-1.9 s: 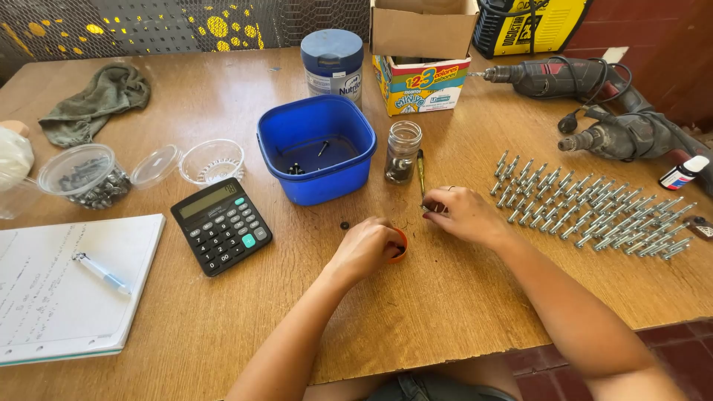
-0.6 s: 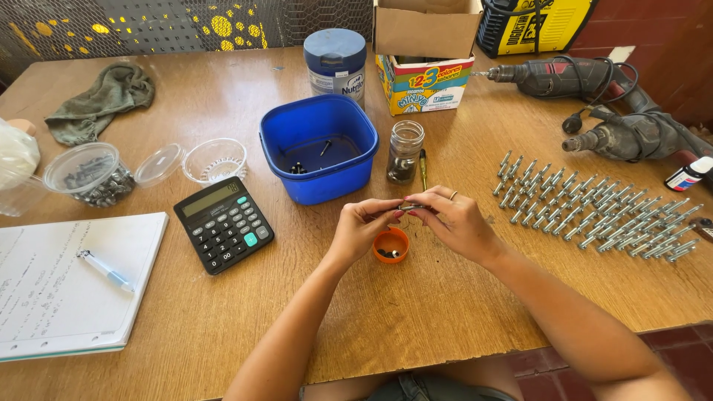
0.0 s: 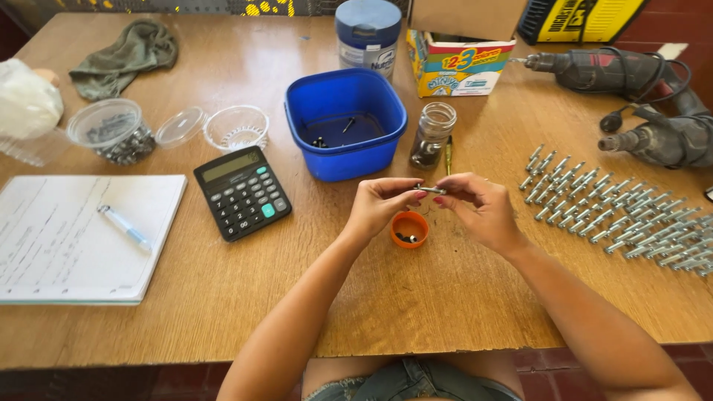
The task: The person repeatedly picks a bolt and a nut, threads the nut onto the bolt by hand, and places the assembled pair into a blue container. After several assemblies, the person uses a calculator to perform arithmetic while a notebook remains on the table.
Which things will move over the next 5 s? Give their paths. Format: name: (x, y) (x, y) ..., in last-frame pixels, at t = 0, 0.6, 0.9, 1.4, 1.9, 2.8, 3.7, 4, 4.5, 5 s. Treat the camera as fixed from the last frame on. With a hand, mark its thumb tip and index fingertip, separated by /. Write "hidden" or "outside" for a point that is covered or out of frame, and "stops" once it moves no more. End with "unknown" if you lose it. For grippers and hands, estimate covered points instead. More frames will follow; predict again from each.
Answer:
left hand: (424, 194)/(422, 179) (427, 197)/(424, 181) (427, 196)/(424, 181) (432, 203)/(429, 187) (426, 196)/(423, 183) (428, 201)/(428, 187) (426, 204)/(431, 190) (423, 198)/(423, 188) (432, 207)/(429, 190) (423, 196)/(425, 194)
right hand: (436, 197)/(436, 180) (439, 187)/(435, 181) (436, 189)/(437, 180) (441, 182)/(442, 210) (434, 194)/(434, 183) (443, 183)/(434, 210) (440, 188)/(449, 211) (438, 195)/(437, 191) (445, 185)/(446, 215) (442, 196)/(442, 194)

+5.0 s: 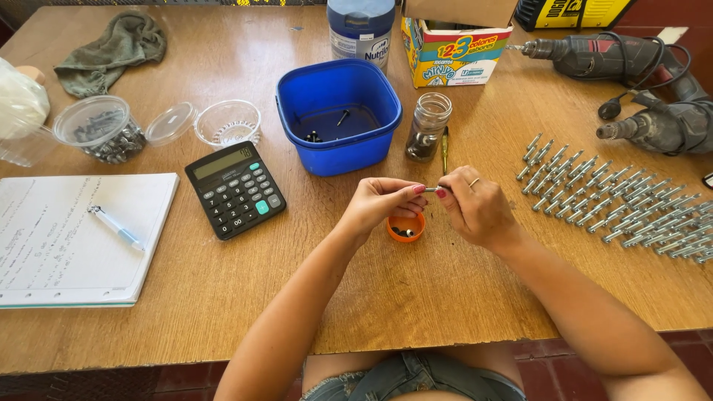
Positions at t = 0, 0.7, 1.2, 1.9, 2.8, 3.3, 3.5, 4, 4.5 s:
left hand: (422, 189)/(424, 188) (421, 196)/(430, 187) (421, 197)/(421, 189) (423, 190)/(422, 188) (426, 200)/(430, 189) (422, 199)/(421, 191) (427, 204)/(425, 188) (421, 188)/(420, 187) (424, 201)/(424, 194)
right hand: (441, 189)/(441, 187) (437, 178)/(448, 202) (433, 190)/(434, 197) (437, 188)/(436, 193) (438, 175)/(442, 208) (434, 188)/(435, 202) (437, 182)/(447, 216) (425, 193)/(429, 181) (433, 183)/(433, 201)

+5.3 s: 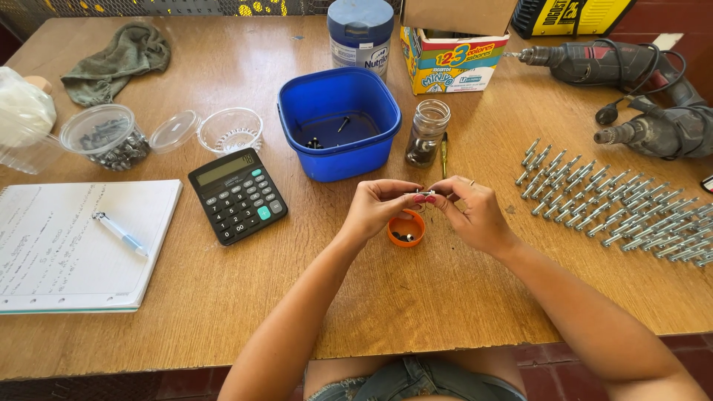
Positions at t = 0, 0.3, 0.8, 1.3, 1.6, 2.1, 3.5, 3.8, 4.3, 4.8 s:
right hand: (428, 194)/(429, 193) (437, 189)/(438, 217) (434, 193)/(430, 193) (433, 188)/(432, 199) (431, 195)/(430, 194) (434, 188)/(435, 213) (436, 190)/(439, 220) (434, 194)/(431, 195) (434, 191)/(434, 210) (436, 190)/(438, 220)

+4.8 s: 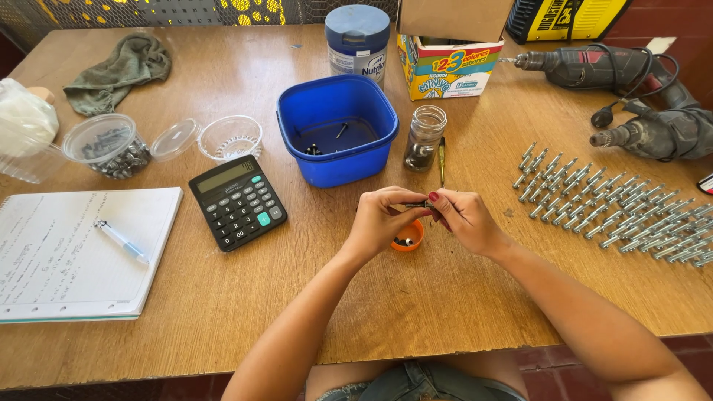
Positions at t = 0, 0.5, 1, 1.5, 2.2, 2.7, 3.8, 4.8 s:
right hand: (432, 193)/(436, 222) (430, 196)/(430, 214) (428, 200)/(426, 207) (427, 200)/(425, 213) (426, 204)/(423, 207) (428, 197)/(427, 215) (430, 196)/(436, 224) (425, 208)/(418, 205)

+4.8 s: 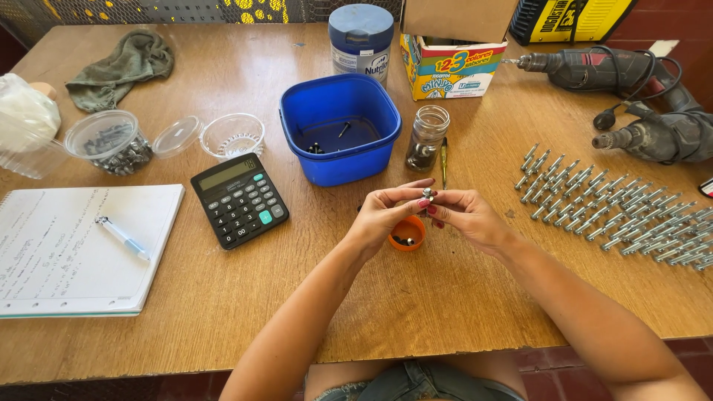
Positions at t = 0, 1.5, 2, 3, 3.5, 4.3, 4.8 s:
silver bolt: (428, 195) (432, 199) (430, 198) (431, 201) (431, 202) (436, 188) (450, 137)
small dark nut: (428, 196) (432, 200) (430, 199) (431, 202) (431, 203) (436, 189) (446, 137)
left hand: (432, 205)/(433, 189) (437, 207)/(439, 193) (434, 206)/(436, 192) (435, 207)/(438, 193) (435, 208)/(438, 195) (415, 215)/(417, 198) (414, 243)/(417, 238)
right hand: (428, 208)/(421, 205) (425, 217)/(424, 215) (427, 212)/(422, 211) (419, 221)/(424, 211) (419, 221)/(423, 216) (427, 197)/(432, 191) (457, 134)/(456, 132)

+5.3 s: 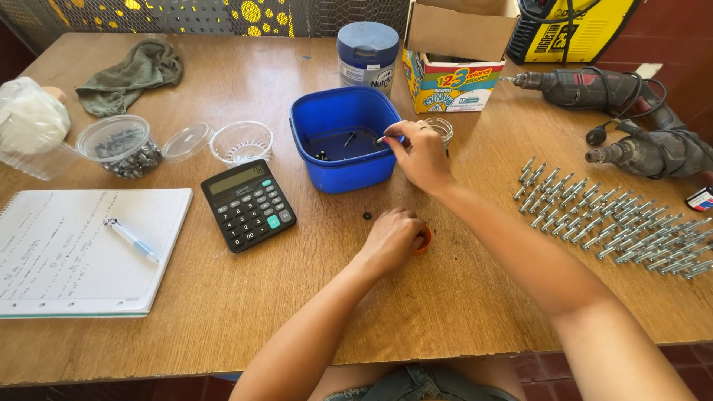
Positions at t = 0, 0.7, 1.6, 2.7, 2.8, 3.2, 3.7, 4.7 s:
silver bolt: hidden hidden (526, 199) (440, 205) (438, 208) (434, 215) (436, 204) (434, 204)
small dark nut: hidden (420, 233) (416, 199) (418, 209) stops
left hand: (419, 240)/(421, 236) (419, 240)/(421, 236) (423, 205)/(418, 188) (419, 217)/(419, 204) (420, 218)/(421, 206) (419, 220)/(422, 212) (425, 214)/(427, 202) (428, 214)/(424, 199)
right hand: (385, 137)/(385, 133) (479, 176)/(475, 167) (527, 199)/(525, 196) (440, 213)/(441, 191) (438, 215)/(440, 194) (436, 221)/(435, 200) (441, 209)/(441, 197) (441, 210)/(440, 200)

